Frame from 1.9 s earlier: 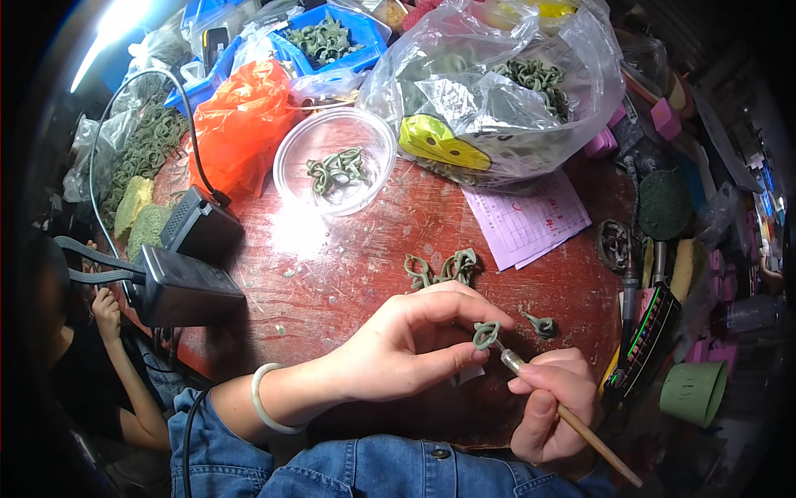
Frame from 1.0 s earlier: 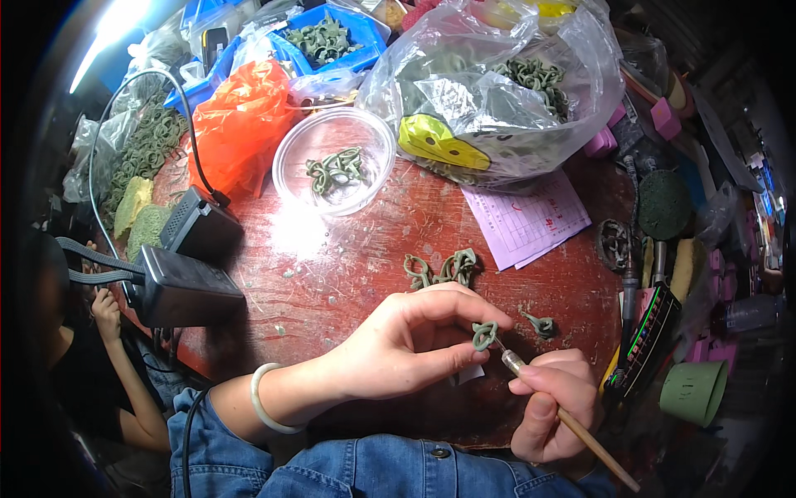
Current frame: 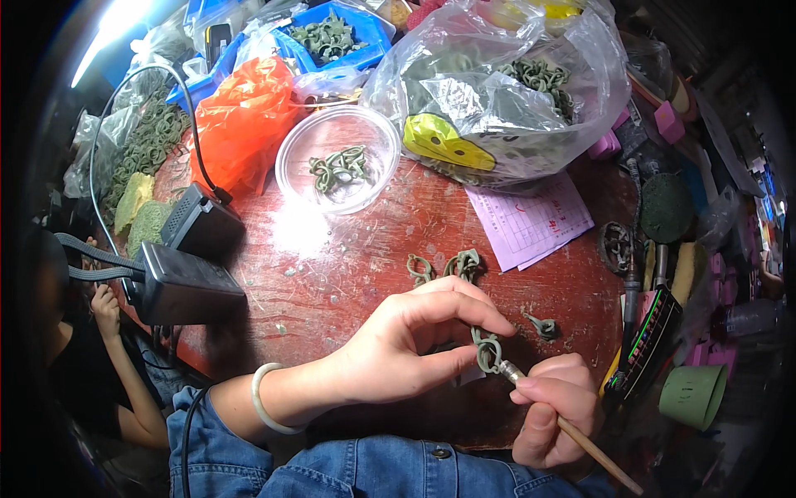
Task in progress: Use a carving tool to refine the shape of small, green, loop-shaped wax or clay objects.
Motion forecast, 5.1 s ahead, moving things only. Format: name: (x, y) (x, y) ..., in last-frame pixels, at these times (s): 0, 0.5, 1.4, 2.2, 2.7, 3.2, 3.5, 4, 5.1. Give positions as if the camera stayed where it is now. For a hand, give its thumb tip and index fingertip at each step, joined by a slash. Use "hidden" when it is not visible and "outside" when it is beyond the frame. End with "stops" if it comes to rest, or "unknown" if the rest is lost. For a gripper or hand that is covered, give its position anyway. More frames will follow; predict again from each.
wooden-handled carving knife: (565, 425) (558, 429) (566, 424) (569, 421) (556, 427) (532, 422) (528, 425) (517, 420) (534, 427)
green wax ring: (488, 352) (483, 343) hidden (481, 354) (482, 336) stops
right hand: (523, 403)/(530, 379) (513, 409)/(520, 384) (524, 401)/(528, 380) (524, 401)/(527, 383) (524, 410)/(532, 393) (507, 406)/(510, 395) (503, 405)/(502, 391) (495, 407)/(486, 394) (492, 408)/(512, 386)

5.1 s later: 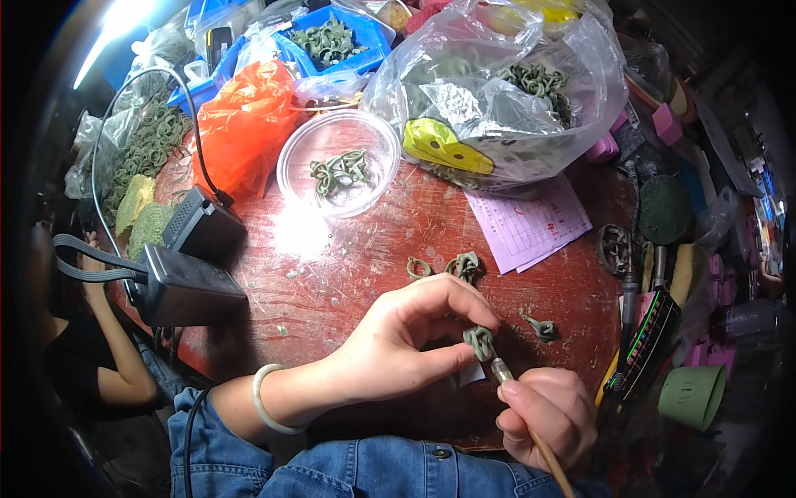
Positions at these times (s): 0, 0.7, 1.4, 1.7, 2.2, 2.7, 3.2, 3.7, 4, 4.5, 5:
wooden-handled carving knife: (532, 427) (546, 422) (542, 416) (551, 422) (531, 422) (595, 372) (606, 345) (552, 423) (547, 427) (572, 401) (576, 394)
green wax ring: (479, 341) (479, 347) (478, 348) (478, 341) (478, 339) (476, 327) (476, 336) (478, 334) (486, 338) (482, 323) (483, 324)
left hand: (477, 354)/(489, 326) (468, 359)/(493, 329) (475, 355)/(495, 329) (478, 356)/(496, 325) (473, 358)/(491, 324) (474, 359)/(493, 318) (471, 374)/(495, 334) (474, 354)/(491, 320) (478, 360)/(499, 325) (478, 350)/(494, 317) (473, 350)/(492, 318)
right hand: (490, 408)/(510, 387) (507, 418)/(525, 393) (507, 413)/(520, 392) (512, 405)/(521, 380) (494, 405)/(503, 385) (585, 365)/(564, 353) (608, 332)/(579, 340) (507, 408)/(521, 383) (501, 406)/(520, 384) (536, 388)/(540, 366) (538, 385)/(546, 362)

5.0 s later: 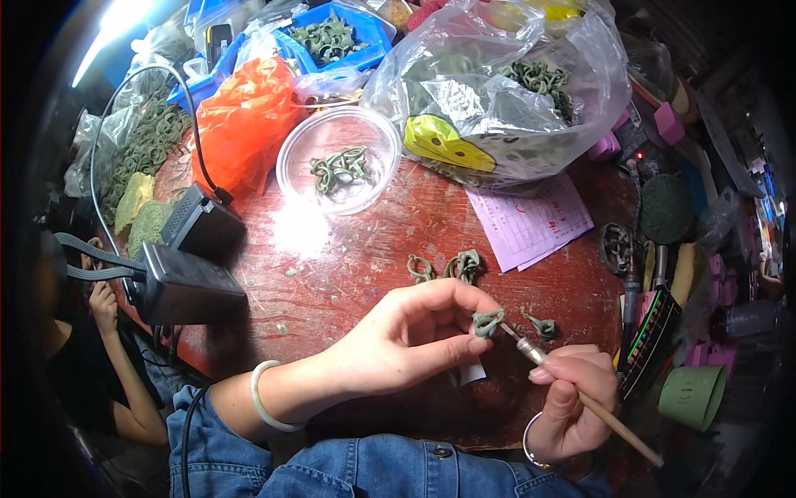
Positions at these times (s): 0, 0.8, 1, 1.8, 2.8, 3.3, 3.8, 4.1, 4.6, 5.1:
wooden-handled carving knife: (580, 395) (576, 408) (586, 405) (587, 401) (605, 356) (562, 329) (557, 346) (564, 351) (579, 353) (598, 371)
green wax ring: (488, 324) (497, 326) (497, 326) (496, 331) (491, 334) (494, 323) (456, 332) (463, 329) (463, 353) (460, 323)
green wax ring: (544, 327) (544, 327) (544, 327) (544, 327) (544, 327) (533, 330) (524, 331) (505, 361) (503, 352) (497, 321)
left hand: (477, 350)/(496, 318) (484, 348)/(495, 313) (484, 343)/(497, 312) (484, 346)/(499, 319) (478, 355)/(500, 322) (474, 323)/(493, 308) (464, 285)/(467, 300) (492, 382)/(498, 334) (492, 378)/(504, 350) (482, 350)/(498, 325)
right hand: (542, 386)/(551, 363) (545, 400)/(552, 374) (557, 399)/(563, 375) (547, 387)/(555, 366) (589, 353)/(575, 338) (534, 327)/(551, 309) (523, 337)/(539, 320) (518, 358)/(541, 330) (535, 373)/(548, 338) (556, 359)/(565, 333)

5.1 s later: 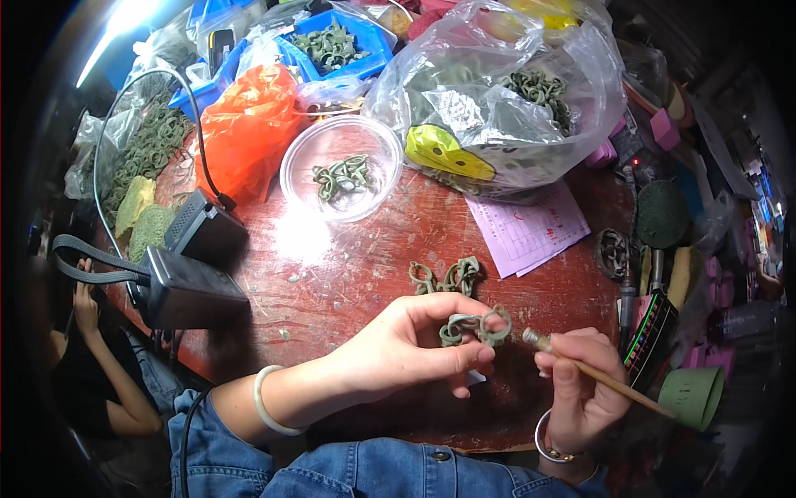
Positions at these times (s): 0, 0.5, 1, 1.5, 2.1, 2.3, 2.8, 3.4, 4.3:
wooden-handled carving knife: (593, 372) (572, 418) (598, 396) (595, 401) (592, 410) (602, 405) (603, 396) (605, 390) (547, 379)
green wax ring: (458, 329) (449, 320) (458, 333) (465, 347) (460, 348) (460, 347) (458, 352) (460, 354) (458, 333)
green wax ring: (494, 326) (490, 335) (495, 347) (499, 364) (501, 367) (500, 368) (500, 375) (498, 380) (495, 342)
left hand: (480, 354)/(495, 330) (479, 356)/(491, 319) (480, 368)/(497, 329) (478, 379)/(504, 343) (480, 375)/(506, 346) (479, 376)/(506, 347) (476, 385)/(507, 355) (475, 390)/(508, 360) (477, 364)/(499, 320)
right hand: (552, 362)/(560, 336) (536, 401)/(539, 373) (591, 400)/(582, 376) (558, 392)/(555, 374) (544, 400)/(552, 379) (555, 403)/(556, 379) (566, 402)/(555, 379) (586, 399)/(565, 373) (509, 366)/(530, 350)

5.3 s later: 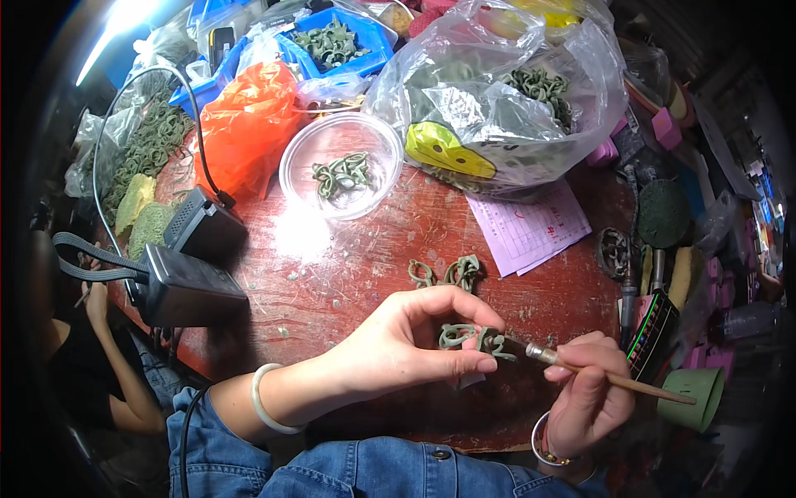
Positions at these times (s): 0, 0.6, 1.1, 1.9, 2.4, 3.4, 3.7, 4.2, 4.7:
wooden-handled carving knife: (597, 375) (550, 371) (590, 367) (590, 394) (581, 408) (600, 398) (597, 397) (591, 405) (542, 425)
green wax ring: (455, 336) (457, 337) (453, 349) (452, 346) (449, 338) (439, 348) (437, 347) (447, 346) (444, 346)
green wax ring: (493, 342) (495, 343) (495, 359) (489, 357) (482, 350) (475, 317) (471, 318) (488, 354) (488, 361)
left hand: (481, 368)/(495, 328) (482, 366)/(500, 323) (480, 375)/(506, 337) (473, 365)/(504, 333) (476, 365)/(506, 330) (469, 321)/(500, 316) (463, 320)/(495, 318) (483, 373)/(502, 337) (481, 374)/(494, 339)
right hand: (586, 369)/(566, 351) (506, 371)/(528, 352) (573, 374)/(578, 344) (568, 402)/(555, 371) (556, 414)/(553, 378) (597, 402)/(582, 372) (594, 404)/(577, 373) (585, 410)/(566, 381) (519, 428)/(526, 397)

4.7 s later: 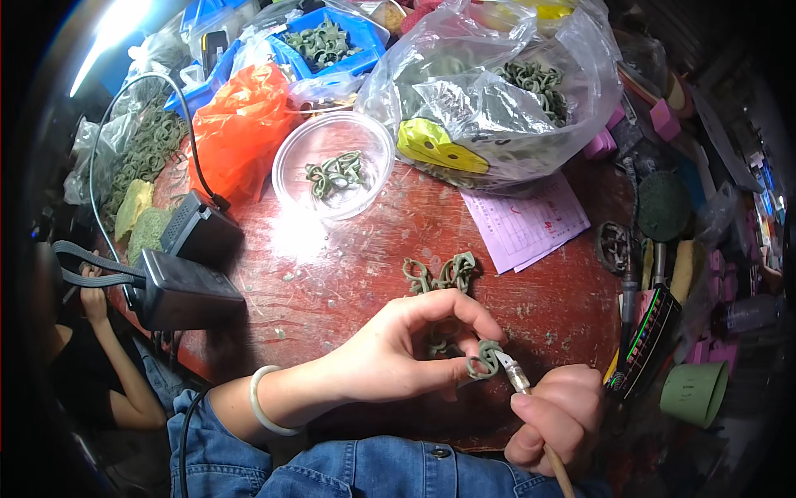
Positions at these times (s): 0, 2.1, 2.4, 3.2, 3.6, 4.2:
wooden-handled carving knife: (539, 426) (580, 414) (585, 401) (569, 417) (557, 422) (570, 414)
green wax ring: (484, 360) (475, 344) (481, 334) (486, 353) (486, 352) (490, 358)
left hand: (476, 373)/(490, 337) (474, 359)/(491, 319) (474, 359)/(495, 314) (474, 363)/(493, 326) (471, 360)/(492, 327) (477, 373)/(490, 340)
right hand: (515, 429)/(522, 398) (558, 416)/(565, 385) (560, 406)/(565, 375) (536, 409)/(540, 377) (523, 417)/(532, 389) (544, 409)/(543, 380)

